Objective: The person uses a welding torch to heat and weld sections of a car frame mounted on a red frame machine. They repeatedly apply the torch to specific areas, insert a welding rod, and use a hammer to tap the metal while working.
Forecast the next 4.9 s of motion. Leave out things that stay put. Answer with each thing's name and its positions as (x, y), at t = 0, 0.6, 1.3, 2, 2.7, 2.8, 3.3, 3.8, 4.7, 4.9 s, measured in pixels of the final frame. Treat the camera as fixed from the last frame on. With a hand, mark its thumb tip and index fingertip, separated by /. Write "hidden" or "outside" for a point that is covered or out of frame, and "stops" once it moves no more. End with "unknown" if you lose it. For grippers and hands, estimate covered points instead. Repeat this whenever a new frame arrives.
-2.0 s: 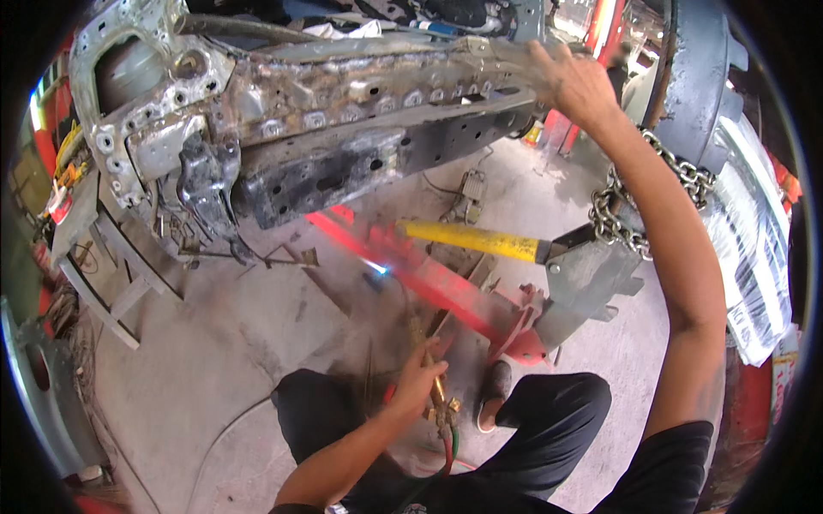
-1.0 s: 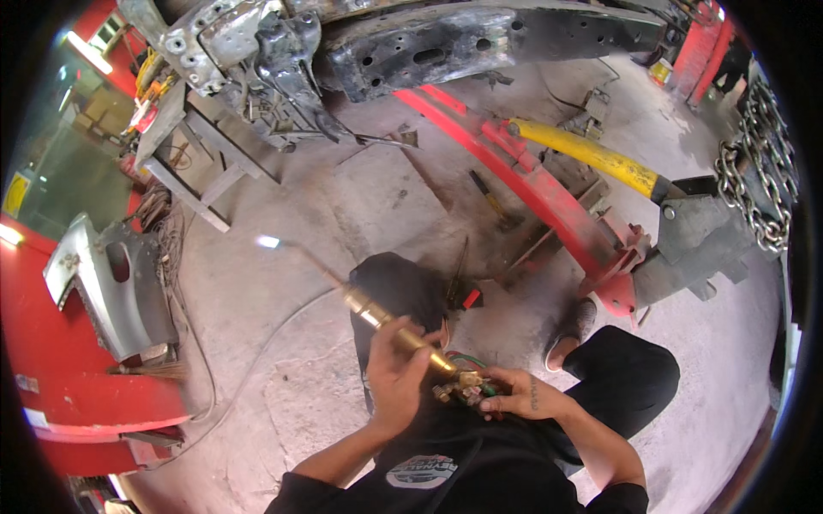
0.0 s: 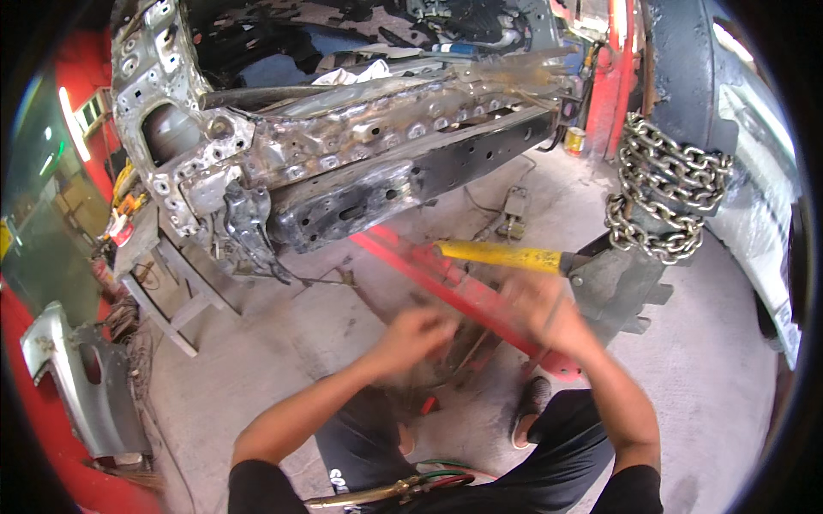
rusty locking pliers: (540, 87) (536, 97) (524, 111) (518, 107) (508, 95) (509, 96) (500, 87) (497, 83) (503, 80) (519, 80)
left hand: (457, 328)/(459, 327) (523, 81)/(541, 75) (516, 91)/(535, 92) (515, 89)/(534, 94) (512, 83)/(539, 87) (513, 85)/(542, 88) (510, 73)/(542, 71) (512, 66)/(544, 68) (501, 57)/(532, 57) (509, 58)/(534, 57)
right hand: (517, 297)/(512, 281) (561, 80)/(562, 75) (553, 58)/(566, 87) (542, 60)/(570, 86) (540, 115)/(521, 50) (542, 121)/(521, 52) (535, 95)/(509, 47) (531, 85)/(511, 46) (535, 80)/(509, 38) (529, 64)/(527, 32)

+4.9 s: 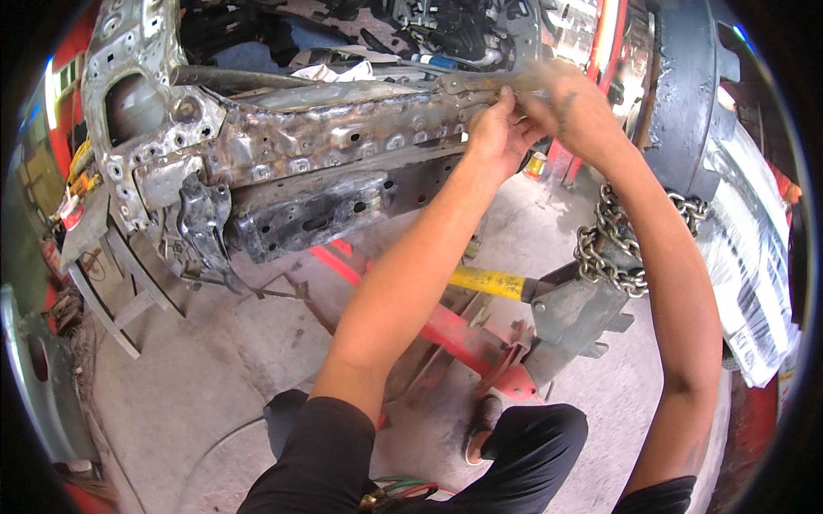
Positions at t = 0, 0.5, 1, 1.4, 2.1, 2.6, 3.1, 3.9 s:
rusty locking pliers: (509, 108) (522, 109) (498, 126) (494, 122) (486, 120) (485, 123) (493, 133) (504, 123)
left hand: (504, 85)/(527, 88) (506, 84)/(526, 81) (503, 106)/(519, 126) (505, 110)/(518, 127) (504, 115)/(513, 133) (501, 119)/(512, 137) (479, 110)/(508, 120) (495, 98)/(527, 104)
right hand: (527, 95)/(531, 64) (538, 77)/(552, 93) (544, 77)/(547, 103) (545, 74)/(552, 98) (535, 70)/(546, 76) (523, 99)/(539, 58) (514, 135)/(514, 65) (524, 133)/(510, 66)

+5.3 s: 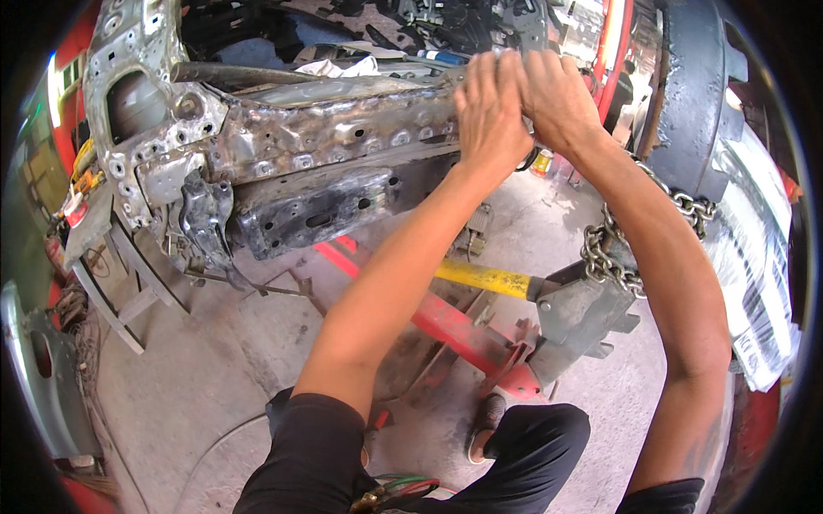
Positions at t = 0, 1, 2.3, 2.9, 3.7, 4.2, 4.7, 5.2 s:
brass welding torch: (364, 501) (327, 510) (497, 356) (490, 345) (503, 327) (535, 332) stops
yellow-handled hammer: hidden (391, 326) (391, 326) (391, 326) (376, 350) (361, 125) (365, 32) (370, 40)
right hand: (538, 101)/(522, 58) (397, 496)/(388, 469) (492, 428)/(482, 399) (503, 412)/(494, 392) (504, 410)/(496, 383) (514, 403)/(509, 376) (514, 412)/(504, 383) (520, 412)/(508, 381)

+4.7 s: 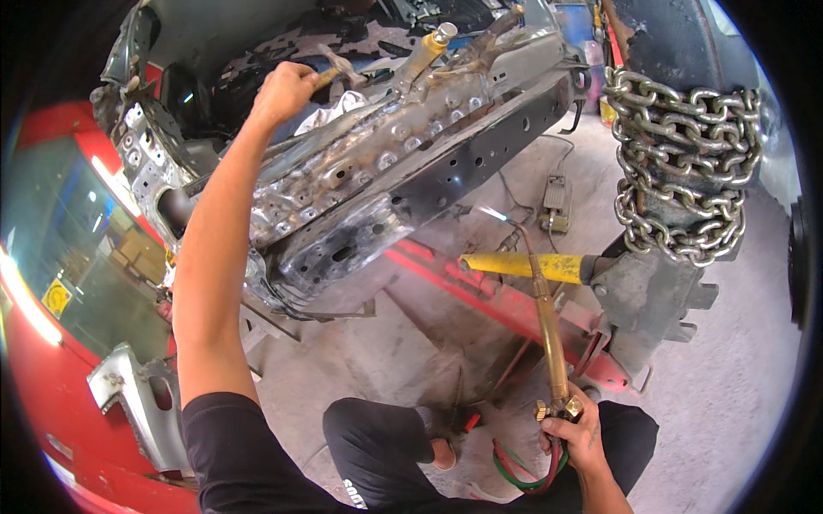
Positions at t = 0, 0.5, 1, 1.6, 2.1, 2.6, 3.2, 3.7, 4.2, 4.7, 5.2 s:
brass welding torch: (550, 341) (556, 340) (554, 340) (552, 340) (549, 341) (524, 366) (479, 373) (423, 431) (379, 455) (269, 438) (279, 410)
yellow-handled hammer: (324, 78) (334, 81) (321, 74) (327, 97) (315, 106) (448, 367) (481, 385) (443, 436) (454, 366) (434, 248) (347, 188)
left hand: (316, 77)/(311, 78) (325, 79)/(321, 79) (322, 80)/(318, 81) (317, 96)/(314, 98) (302, 109)/(299, 110) (441, 366)/(455, 370) (483, 377)/(495, 379) (456, 441)/(465, 451) (397, 459)/(408, 449) (274, 429)/(280, 417) (272, 399)/(284, 390)
right hand: (545, 424)/(546, 389) (551, 425)/(553, 386) (549, 427)/(549, 388) (549, 425)/(548, 386) (548, 426)/(547, 384) (519, 438)/(523, 412) (493, 433)/(497, 418) (450, 456)/(466, 438) (453, 409)/(459, 413) (434, 285)/(446, 307) (329, 214)/(337, 230)

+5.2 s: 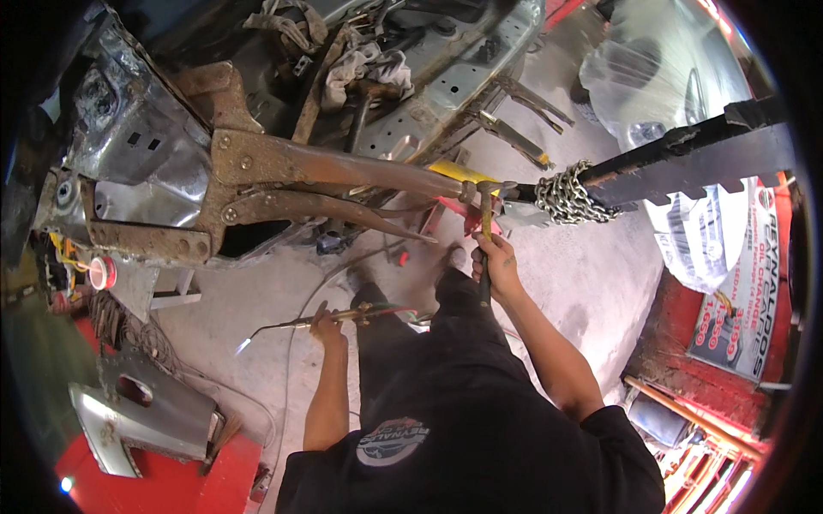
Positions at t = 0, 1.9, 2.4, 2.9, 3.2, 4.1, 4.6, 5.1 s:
brass welding torch: (337, 316) (317, 327) (321, 322) (336, 325) (354, 331) (371, 327) stops
yellow-handled hammer: (486, 225) (464, 185) (466, 179) (523, 205) (505, 159) (493, 165) (496, 146) (508, 155)
left hand: (328, 313)/(325, 301) (311, 320)/(311, 314) (313, 315)/(313, 308) (325, 322)/(323, 315) (345, 328)/(340, 321) (362, 324)/(358, 318) stops
right hand: (477, 236)/(476, 240) (444, 185)/(447, 189) (448, 185)/(451, 187) (508, 212)/(509, 213) (500, 167)/(503, 158) (486, 170)/(484, 161) (494, 156)/(494, 149) (493, 157)/(497, 153)

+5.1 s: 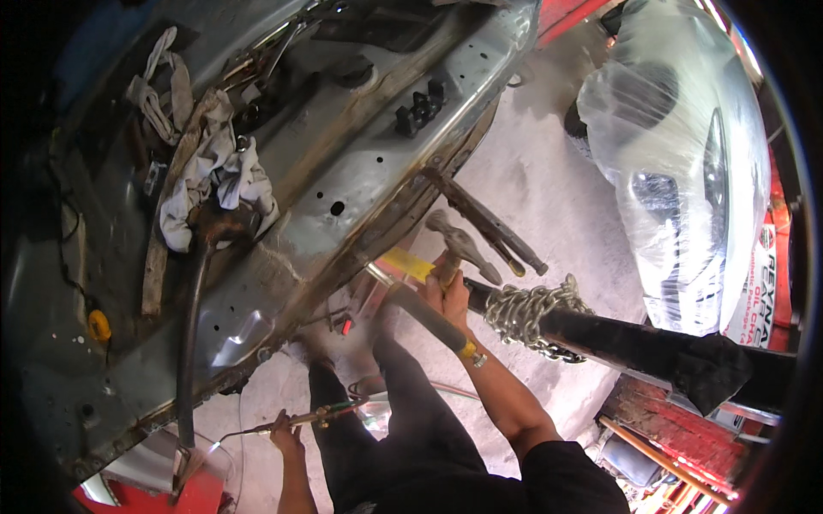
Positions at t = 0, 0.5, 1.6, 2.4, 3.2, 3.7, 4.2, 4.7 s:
yellow-handled hammer: (446, 267) (465, 271) (424, 276) (412, 351) (395, 321) (396, 320) (418, 335) (393, 315)
right hand: (423, 274)/(432, 263) (432, 279)/(439, 271) (413, 283)/(421, 264) (390, 351)/(393, 350) (382, 332)/(389, 323) (381, 334)/(387, 319) (382, 332)/(385, 322) (375, 325)/(380, 311)

